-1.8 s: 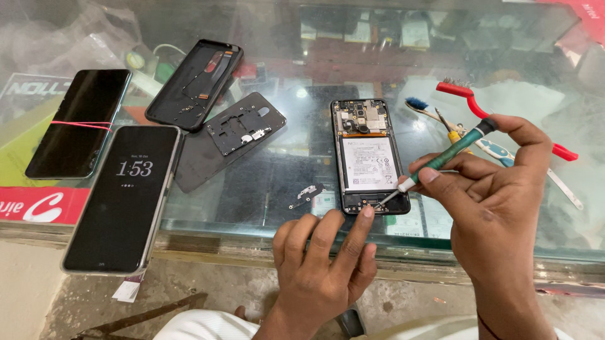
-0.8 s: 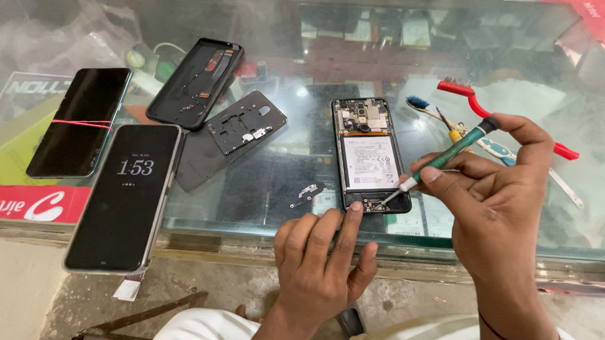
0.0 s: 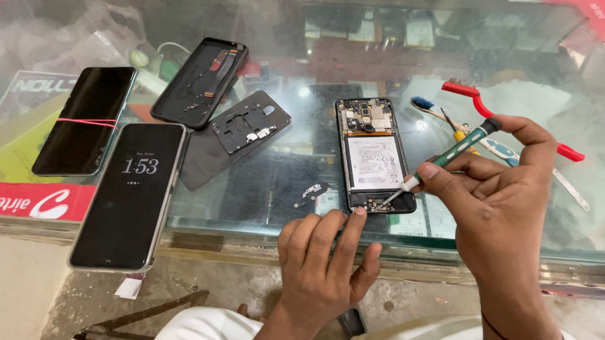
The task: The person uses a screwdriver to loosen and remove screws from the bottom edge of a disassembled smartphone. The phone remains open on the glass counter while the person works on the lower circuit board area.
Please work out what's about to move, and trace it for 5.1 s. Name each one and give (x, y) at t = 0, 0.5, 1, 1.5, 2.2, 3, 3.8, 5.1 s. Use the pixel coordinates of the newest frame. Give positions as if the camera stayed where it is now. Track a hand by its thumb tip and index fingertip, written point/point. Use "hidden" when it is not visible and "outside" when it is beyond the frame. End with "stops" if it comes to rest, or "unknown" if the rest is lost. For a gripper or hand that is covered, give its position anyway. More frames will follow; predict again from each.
left hand: (375, 244)/(358, 212) (377, 245)/(360, 211) (377, 245)/(360, 212) (376, 245)/(359, 213) (375, 245)/(358, 213) (375, 244)/(375, 214) stops

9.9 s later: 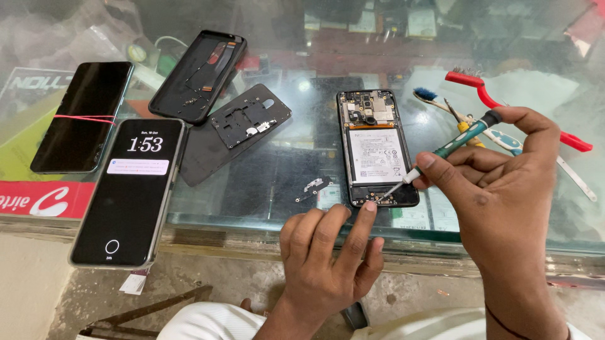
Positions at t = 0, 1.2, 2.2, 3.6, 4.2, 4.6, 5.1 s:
green precision screwdriver: (449, 148) (453, 148) (450, 148) (448, 147) (447, 146) (459, 150) (464, 160)
left hand: (379, 240)/(370, 206) (377, 238)/(376, 205) (379, 237)/(366, 198) (380, 242)/(354, 202) stops
right hand: (430, 159)/(494, 117) (433, 157)/(498, 115) (431, 157)/(491, 115) (429, 156)/(494, 115) (427, 159)/(493, 116) (437, 162)/(514, 117) (437, 167)/(513, 114)

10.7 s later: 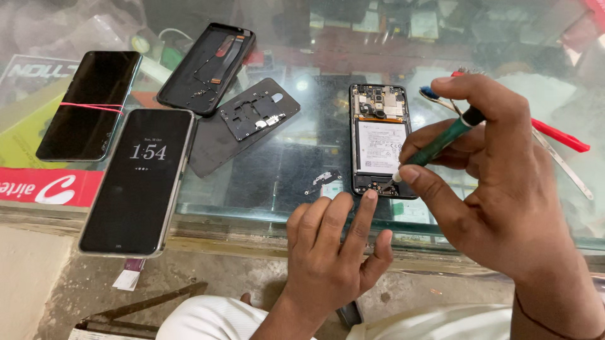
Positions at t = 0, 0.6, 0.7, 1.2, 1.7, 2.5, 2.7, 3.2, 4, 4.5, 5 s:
green precision screwdriver: (437, 146) (425, 140) (421, 137) (416, 148) (425, 149) (431, 149) (428, 155) (426, 157) (428, 146) (476, 135) (465, 144)
left hand: (385, 232)/(369, 192) (385, 231)/(370, 191) (385, 231)/(371, 193) (384, 230)/(369, 193) (383, 231)/(371, 194) (383, 231)/(371, 194) (383, 232)/(372, 194) (383, 232)/(370, 194) (383, 233)/(370, 196) (384, 232)/(371, 196) (373, 215)/(379, 188)
right hand: (406, 166)/(451, 83) (412, 163)/(437, 77) (402, 158)/(431, 74) (393, 172)/(432, 86) (401, 169)/(445, 82) (402, 175)/(469, 87) (413, 178)/(468, 105) (393, 189)/(467, 105) (401, 189)/(468, 104) (426, 157)/(533, 91) (438, 152)/(508, 100)

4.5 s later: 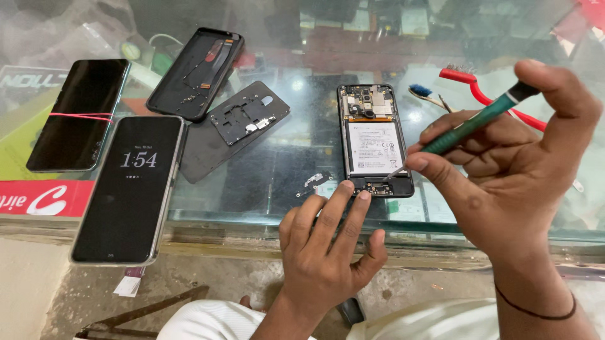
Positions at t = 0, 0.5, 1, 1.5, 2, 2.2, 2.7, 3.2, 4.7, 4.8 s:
green precision screwdriver: (463, 131) (454, 141) (445, 142) (443, 143) (445, 140) (448, 140) (436, 131) (433, 134) (424, 145) (421, 149)
left hand: (378, 230)/(363, 195) (366, 214)/(371, 187) (362, 199)/(373, 196) (360, 203)/(358, 199) (367, 201)/(363, 197) (372, 199)/(364, 190) (360, 207)/(355, 188) stops
right hand: (415, 154)/(516, 86) (429, 149)/(495, 95) (420, 153)/(479, 101) (416, 154)/(478, 102) (417, 154)/(477, 102) (421, 151)/(485, 97) (400, 160)/(495, 89) (401, 162)/(485, 90) (394, 177)/(469, 102) (393, 178)/(464, 102)

